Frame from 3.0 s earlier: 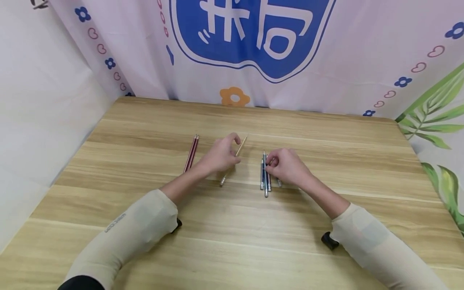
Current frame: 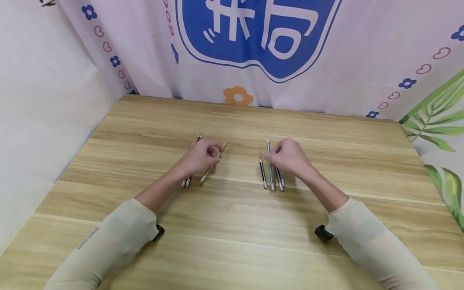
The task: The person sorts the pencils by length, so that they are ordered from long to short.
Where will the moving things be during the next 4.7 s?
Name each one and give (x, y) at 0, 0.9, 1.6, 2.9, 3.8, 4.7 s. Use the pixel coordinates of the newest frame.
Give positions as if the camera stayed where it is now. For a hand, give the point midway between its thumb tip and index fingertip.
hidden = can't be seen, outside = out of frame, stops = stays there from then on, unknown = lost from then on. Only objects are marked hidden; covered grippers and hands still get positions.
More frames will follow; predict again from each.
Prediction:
yellow pencil: (215, 160) (210, 157) (205, 157) (202, 160) (205, 160) (199, 160)
long teal pencil: (270, 164) (268, 164) (264, 167) (255, 166) (255, 166) (245, 163)
left hand: (215, 156) (209, 154) (203, 153) (202, 156) (204, 157) (199, 157)
right hand: (262, 159) (259, 159) (254, 161) (244, 160) (243, 160) (234, 157)

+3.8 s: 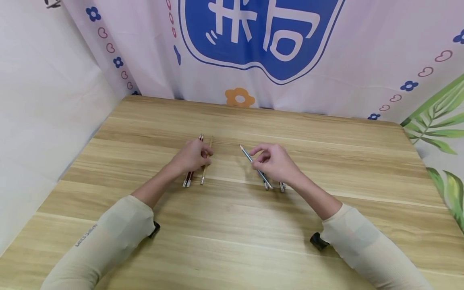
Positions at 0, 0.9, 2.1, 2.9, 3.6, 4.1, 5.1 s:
yellow pencil: (207, 161) (201, 161) stops
long teal pencil: (256, 167) (246, 164) (232, 162) (229, 160) (224, 159) (221, 160) (214, 160)
left hand: (206, 158) (200, 157) (197, 158) (196, 158) (196, 158) (195, 157) (195, 154)
right hand: (245, 161) (236, 158) (221, 154) (218, 153) (213, 152) (210, 153) (204, 152)

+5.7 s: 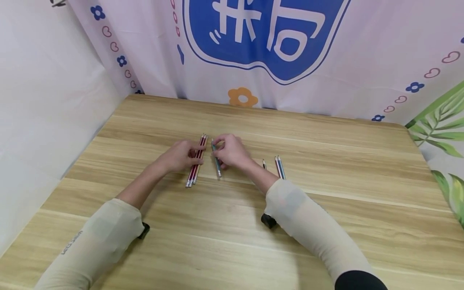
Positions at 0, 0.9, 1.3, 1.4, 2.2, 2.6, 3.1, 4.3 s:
long teal pencil: (217, 160) (211, 158) (210, 158) (210, 158) (209, 159) (210, 159) (209, 159) (205, 158)

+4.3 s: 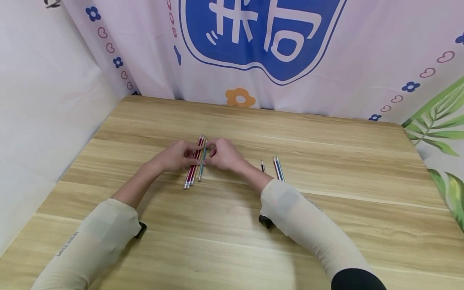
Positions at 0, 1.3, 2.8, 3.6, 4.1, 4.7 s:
left hand: (196, 154) (196, 152) (217, 152) (244, 157) (256, 162) (266, 166)
right hand: (199, 155) (207, 153) (247, 147) (262, 152) (270, 155) (276, 157)

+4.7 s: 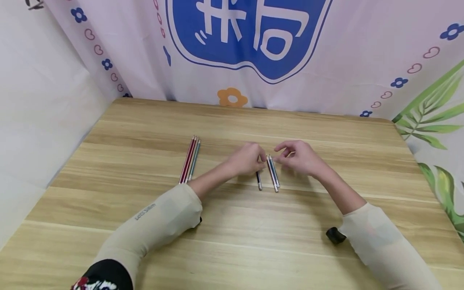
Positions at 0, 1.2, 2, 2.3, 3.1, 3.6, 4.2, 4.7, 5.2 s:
short red pencil: (272, 175) (273, 177) (266, 177) (265, 177) (262, 167) (251, 159) (239, 157) (231, 156) (225, 156)
left hand: (259, 165) (263, 167) (259, 169) (259, 168) (260, 165) (249, 159) (238, 156) (230, 154) (224, 151)
right hand: (269, 156) (273, 157) (273, 157) (272, 158) (273, 157) (271, 158) (269, 162) (265, 164) (265, 164)

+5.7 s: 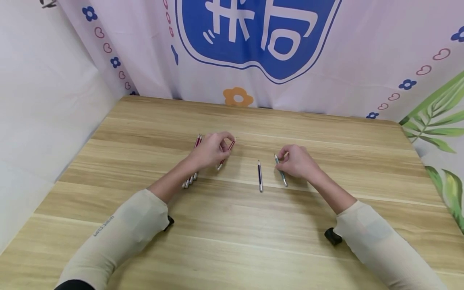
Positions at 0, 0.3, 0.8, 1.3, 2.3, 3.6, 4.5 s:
short red pencil: (227, 155) (225, 156) (221, 155) (214, 156) (209, 158) (207, 162) (206, 162)
short teal pencil: (281, 171) (281, 170) (283, 169) (280, 164) (270, 161) (255, 159) (247, 158)
left hand: (225, 147) (225, 149) (220, 150) (213, 151) (208, 154) (207, 159) (205, 160)
right hand: (272, 165) (272, 165) (271, 162) (268, 157) (260, 154) (246, 153) (237, 152)

